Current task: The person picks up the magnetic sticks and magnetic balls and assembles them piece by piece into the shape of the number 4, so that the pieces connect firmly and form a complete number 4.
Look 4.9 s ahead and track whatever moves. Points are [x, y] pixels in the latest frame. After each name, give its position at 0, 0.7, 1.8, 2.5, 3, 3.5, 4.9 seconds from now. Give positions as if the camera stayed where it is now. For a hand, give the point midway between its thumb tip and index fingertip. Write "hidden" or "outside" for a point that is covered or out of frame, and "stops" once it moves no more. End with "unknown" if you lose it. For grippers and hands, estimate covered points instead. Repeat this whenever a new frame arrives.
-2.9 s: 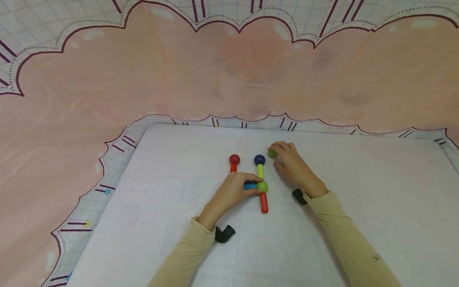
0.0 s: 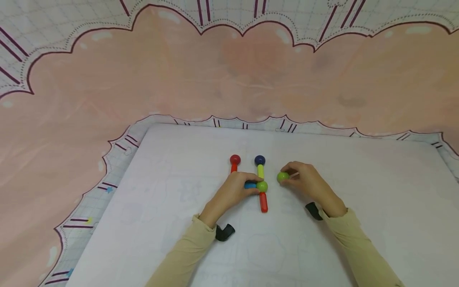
green magnetic ball: [283, 177] [281, 188] [277, 202] [274, 209] stops
left hand: [256, 186] [256, 186] [257, 183] [259, 179] [259, 181] [263, 192] [262, 199]
right hand: [276, 178] [275, 190] [271, 205] [267, 211] stops

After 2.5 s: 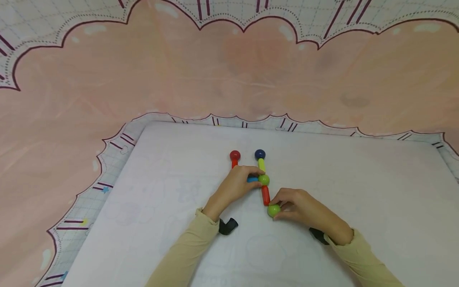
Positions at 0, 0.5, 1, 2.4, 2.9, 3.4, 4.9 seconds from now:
left hand: [259, 180] [259, 181] [263, 193] [262, 200] [263, 199] [264, 199] [233, 182]

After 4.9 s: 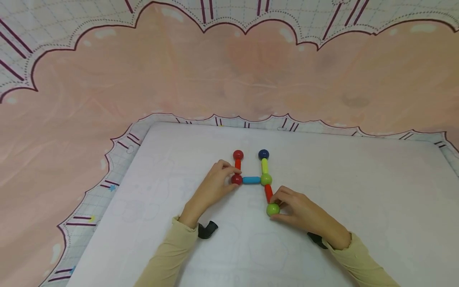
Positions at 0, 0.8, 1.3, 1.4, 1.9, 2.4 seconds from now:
multicolored magnetic stick and ball assembly: [259, 180] [263, 181] [266, 181] stops
right hand: [266, 213] [267, 214] [272, 215] [272, 215] [275, 210] unknown

